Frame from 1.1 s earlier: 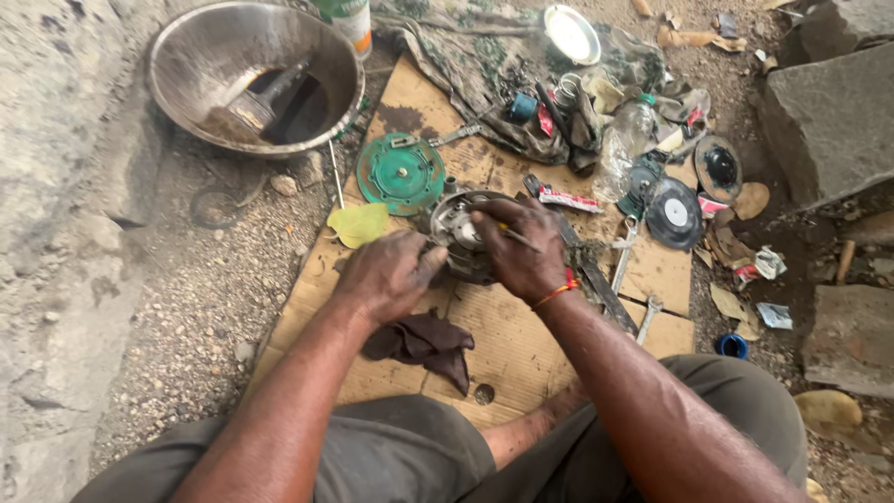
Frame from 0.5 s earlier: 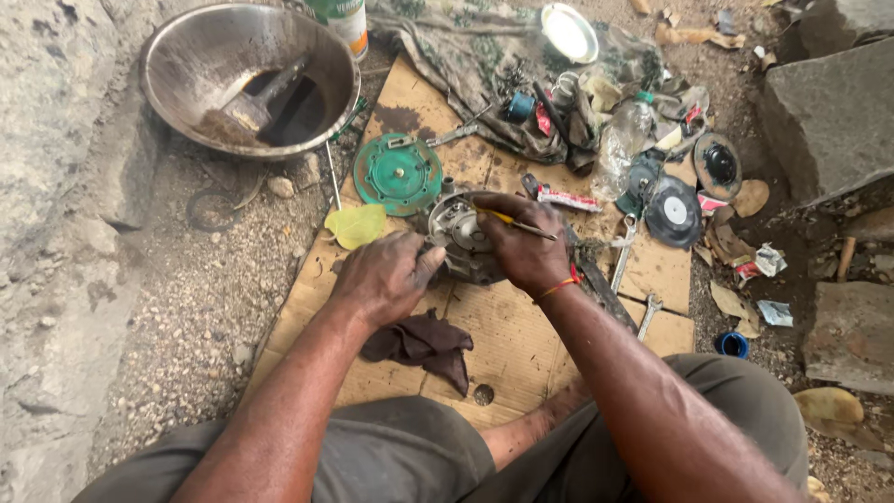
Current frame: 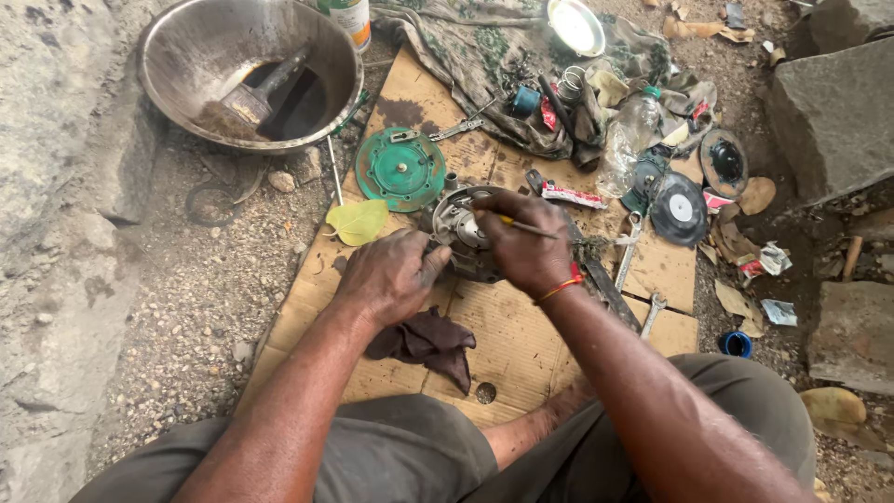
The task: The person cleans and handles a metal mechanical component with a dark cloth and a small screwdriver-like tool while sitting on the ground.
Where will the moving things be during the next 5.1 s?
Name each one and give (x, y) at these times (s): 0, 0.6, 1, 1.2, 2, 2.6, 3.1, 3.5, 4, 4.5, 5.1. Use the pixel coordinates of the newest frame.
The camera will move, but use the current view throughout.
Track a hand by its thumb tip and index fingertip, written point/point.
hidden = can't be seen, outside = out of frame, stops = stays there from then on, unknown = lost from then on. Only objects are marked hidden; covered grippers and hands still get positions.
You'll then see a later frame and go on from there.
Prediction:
round metal housing: (465, 233) (465, 233) (466, 231) (469, 237) (470, 234) (467, 231) (472, 236) (468, 249) (465, 254) stops
thin yellow-handled tool: (514, 224) (499, 221) (512, 219) (512, 221) (517, 220) (509, 223) (513, 209) (513, 221) (530, 198) (479, 184) (473, 177)
left hand: (448, 251)/(424, 263) (451, 251)/(421, 264) (454, 248)/(428, 255) (457, 244)/(427, 257) (454, 239)/(424, 258) (450, 236)/(424, 253) (449, 249)/(423, 253) (438, 261)/(415, 251) (424, 288)/(410, 263) (416, 289)/(410, 266) (408, 290)/(409, 263)
right hand: (482, 212)/(476, 206) (473, 215)/(470, 204) (480, 211)/(481, 200) (484, 210)/(481, 198) (490, 216)/(486, 208) (480, 221)/(478, 210) (480, 208)/(476, 201) (486, 220)/(483, 209) (491, 198)/(490, 193) (456, 188)/(460, 189) (453, 178)/(457, 183)

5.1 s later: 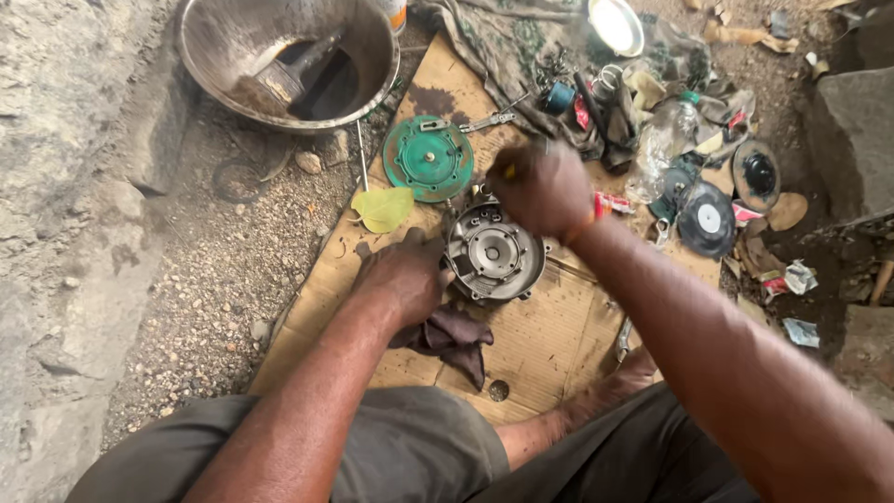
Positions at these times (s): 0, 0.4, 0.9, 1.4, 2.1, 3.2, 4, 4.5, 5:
thin yellow-handled tool: (510, 170) (499, 158) (487, 142) (496, 141) (515, 134) (529, 133) (438, 147) (496, 147) (526, 137)
left hand: (434, 279)/(436, 251) (438, 282)/(431, 258) (443, 282)/(431, 258) (433, 288)/(432, 257) (450, 302)/(433, 249) (441, 282)/(436, 251) (445, 278)/(438, 250) (431, 278)/(433, 247) (441, 281)/(439, 242)
right hand: (489, 170)/(492, 175) (485, 180)/(488, 180) (483, 170)/(482, 166) (483, 148)/(486, 155) (490, 154)/(494, 159) (501, 153)/(499, 154) (464, 163)/(473, 167) (480, 159)/(488, 164) (494, 155)/(496, 158)

